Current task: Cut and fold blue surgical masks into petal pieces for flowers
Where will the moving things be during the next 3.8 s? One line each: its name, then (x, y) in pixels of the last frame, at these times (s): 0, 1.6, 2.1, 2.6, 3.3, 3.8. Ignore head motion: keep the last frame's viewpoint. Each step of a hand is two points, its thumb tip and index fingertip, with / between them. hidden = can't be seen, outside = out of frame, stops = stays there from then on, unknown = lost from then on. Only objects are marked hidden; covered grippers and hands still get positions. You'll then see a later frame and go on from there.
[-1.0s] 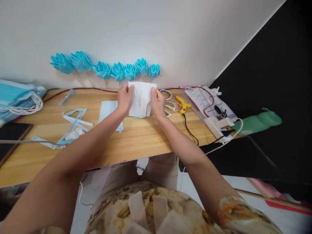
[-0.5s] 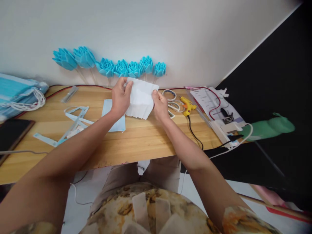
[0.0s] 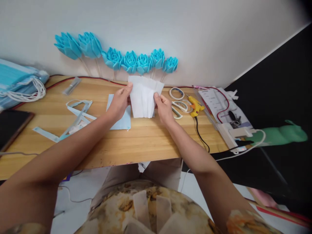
blue and white mask sheet: (144, 97) (142, 102) (145, 104) (146, 105) (143, 100) (147, 98)
right hand: (155, 92)/(156, 104) (156, 92)/(154, 103) (153, 94)/(153, 101) (162, 90)/(162, 102) (159, 89)/(154, 100) (161, 90)/(163, 102)

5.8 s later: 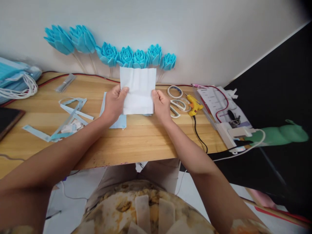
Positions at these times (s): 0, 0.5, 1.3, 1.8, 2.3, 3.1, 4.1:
blue and white mask sheet: (138, 91) (144, 100) (142, 107) (147, 103) (140, 96) (140, 93) (144, 94)
left hand: (129, 87)/(129, 92) (135, 92)/(132, 102) (136, 90)/(128, 106) (140, 94)/(136, 104) (132, 91)/(132, 96) (133, 89)/(132, 90) (137, 93)/(136, 97)
right hand: (154, 88)/(154, 100) (156, 86)/(155, 95) (157, 88)/(157, 99) (162, 86)/(161, 97) (153, 89)/(158, 102) (157, 87)/(152, 98) (156, 88)/(158, 100)

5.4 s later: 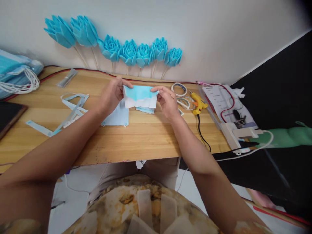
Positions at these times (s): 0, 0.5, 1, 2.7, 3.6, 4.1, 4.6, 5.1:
blue and white mask sheet: (140, 96) (138, 95) (137, 93) (145, 104) (148, 98) (149, 96) (151, 95) (150, 102)
right hand: (157, 88)/(152, 93) (149, 92)/(151, 82) (147, 96)/(148, 83) (151, 89)/(150, 94) (162, 82)/(160, 91) (165, 82)/(161, 91) (168, 80)/(163, 90) (161, 83)/(159, 91)

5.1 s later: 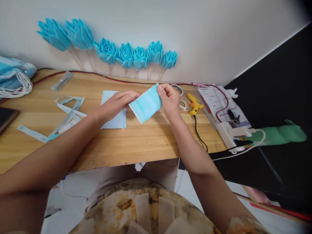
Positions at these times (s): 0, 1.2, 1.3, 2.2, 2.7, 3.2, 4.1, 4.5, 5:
blue and white mask sheet: (147, 104) (129, 95) (128, 95) (137, 106) (141, 115) (147, 101) (146, 101) (134, 98) (143, 100)
left hand: (137, 93)/(140, 100) (127, 82)/(124, 89) (127, 82)/(124, 90) (138, 94)/(134, 100) (145, 104)/(139, 109) (144, 102)/(135, 110) (144, 101)/(133, 108) (138, 88)/(129, 100) (136, 88)/(139, 91)
right hand: (157, 85)/(156, 93) (127, 114)/(139, 118) (127, 113)/(140, 118) (144, 92)/(147, 104) (143, 95)/(146, 100) (161, 83)/(160, 90) (158, 87)/(156, 83) (137, 107)/(133, 95) (149, 90)/(146, 96)

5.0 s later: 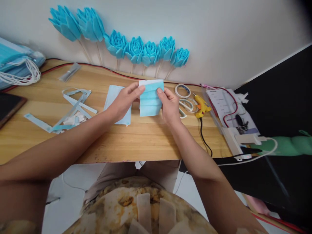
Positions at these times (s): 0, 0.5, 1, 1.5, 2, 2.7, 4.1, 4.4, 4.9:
blue and white mask sheet: (151, 98) (146, 110) (158, 103) (152, 101) (151, 107) (155, 102) (158, 103) (158, 106) (154, 102)
left hand: (145, 84)/(147, 88) (151, 101)/(147, 105) (155, 114)/(149, 118) (155, 103)/(152, 101) (155, 109)/(146, 114) (156, 117)/(149, 115) (158, 119)/(151, 119) (159, 122)/(150, 123) (158, 107)/(153, 102)
right hand: (158, 87)/(153, 93) (150, 93)/(151, 99) (166, 82)/(163, 90) (158, 88)/(156, 94) (157, 90)/(155, 96) (162, 86)/(159, 92) (166, 83)/(163, 89) (162, 84)/(159, 92) (160, 87)/(158, 91)

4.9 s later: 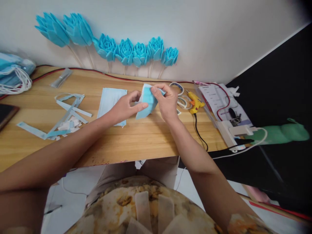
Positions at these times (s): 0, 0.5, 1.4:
blue and white mask sheet: (147, 101) (138, 96) (137, 106)
left hand: (150, 106)/(146, 102) (140, 91)/(140, 91) (146, 98)/(139, 104)
right hand: (151, 86)/(150, 91) (139, 94)/(139, 88) (141, 93)/(141, 96)

